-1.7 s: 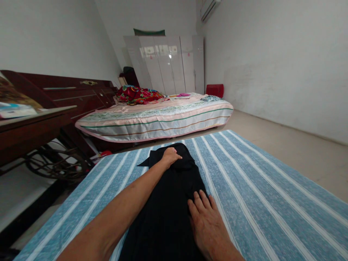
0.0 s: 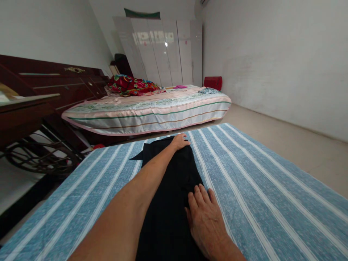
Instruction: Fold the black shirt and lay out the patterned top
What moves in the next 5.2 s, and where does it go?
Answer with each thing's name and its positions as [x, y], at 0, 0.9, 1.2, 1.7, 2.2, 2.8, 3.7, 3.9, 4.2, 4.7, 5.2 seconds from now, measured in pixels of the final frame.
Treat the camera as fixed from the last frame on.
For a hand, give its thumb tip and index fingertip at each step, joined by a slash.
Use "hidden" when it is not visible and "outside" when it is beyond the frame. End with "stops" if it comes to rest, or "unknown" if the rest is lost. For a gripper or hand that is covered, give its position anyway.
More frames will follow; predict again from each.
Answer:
black long-sleeved shirt: [171, 197] [164, 198] [161, 200] [166, 199] [177, 224] [177, 224] [177, 224] [177, 224] [177, 224] [177, 252] outside
left hand: [189, 141]/[187, 138] [180, 152]/[178, 143] [175, 154]/[174, 148] [170, 167]/[173, 165] [160, 185]/[164, 179] outside outside outside outside outside unknown
right hand: [187, 206]/[188, 194] [188, 208]/[188, 195] [189, 208]/[189, 196] [191, 211]/[190, 198] [194, 216]/[187, 198] [189, 252]/[183, 223] outside outside unknown

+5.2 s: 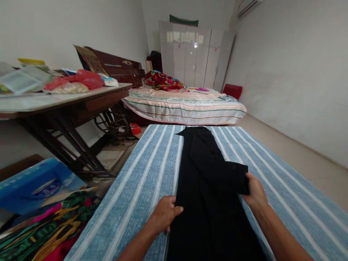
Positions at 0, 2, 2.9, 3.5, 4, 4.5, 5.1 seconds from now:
black long-sleeved shirt: [207, 181] [205, 172] [201, 159] [197, 157] [200, 158] [200, 157] [200, 153]
left hand: [183, 208]/[178, 210] [173, 216]/[173, 200] [204, 166]/[203, 164] [199, 168]/[196, 159] [202, 171]/[198, 160] [202, 170]/[198, 160] [197, 157]/[195, 154]
right hand: [239, 172]/[237, 170] [198, 206]/[198, 199] [209, 160]/[211, 162] [188, 131]/[190, 129] [187, 131]/[188, 130] [188, 130]/[190, 129] [199, 149]/[201, 151]

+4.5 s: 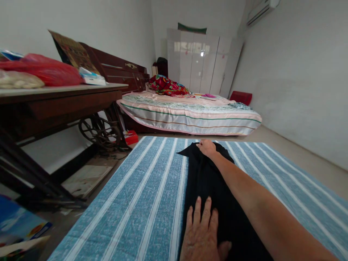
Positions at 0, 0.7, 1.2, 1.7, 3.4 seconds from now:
black long-sleeved shirt: [216, 194] [222, 200] [228, 208] [224, 209] [237, 218]
left hand: [232, 247]/[218, 211] [220, 215]/[214, 202] [232, 201]/[210, 190] unknown
right hand: [198, 147]/[200, 145] [218, 186]/[222, 189] [209, 182]/[213, 191] [222, 180]/[220, 183] [281, 191]/[276, 182]

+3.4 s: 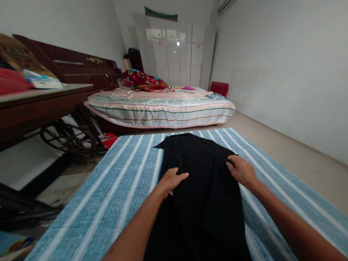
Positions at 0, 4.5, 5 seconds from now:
black long-sleeved shirt: [197, 190] [200, 189] [206, 206]
right hand: [228, 165]/[227, 159] [184, 169]/[184, 162] [232, 192]/[230, 182]

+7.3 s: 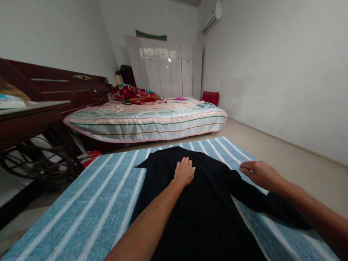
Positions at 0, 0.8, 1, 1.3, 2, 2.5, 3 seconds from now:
left hand: [195, 168]/[192, 163] [200, 170]/[193, 162] [201, 170]/[194, 163] [202, 163]/[196, 158] [204, 163]/[196, 156] unknown
right hand: [242, 169]/[243, 175] [201, 155]/[202, 151] [202, 158]/[203, 153] [202, 157]/[203, 152] [245, 187]/[250, 185] [247, 183]/[244, 175] [266, 162]/[263, 162]

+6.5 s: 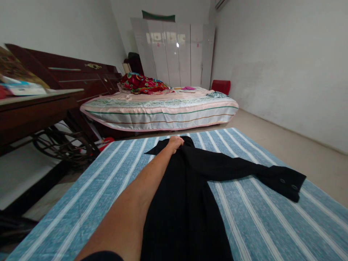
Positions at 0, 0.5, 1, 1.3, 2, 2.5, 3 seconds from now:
black long-sleeved shirt: [181, 190] [182, 192] [186, 224] [184, 253] outside outside outside
left hand: [186, 140]/[184, 140] [189, 144]/[188, 141] [203, 220]/[206, 215] outside outside outside outside

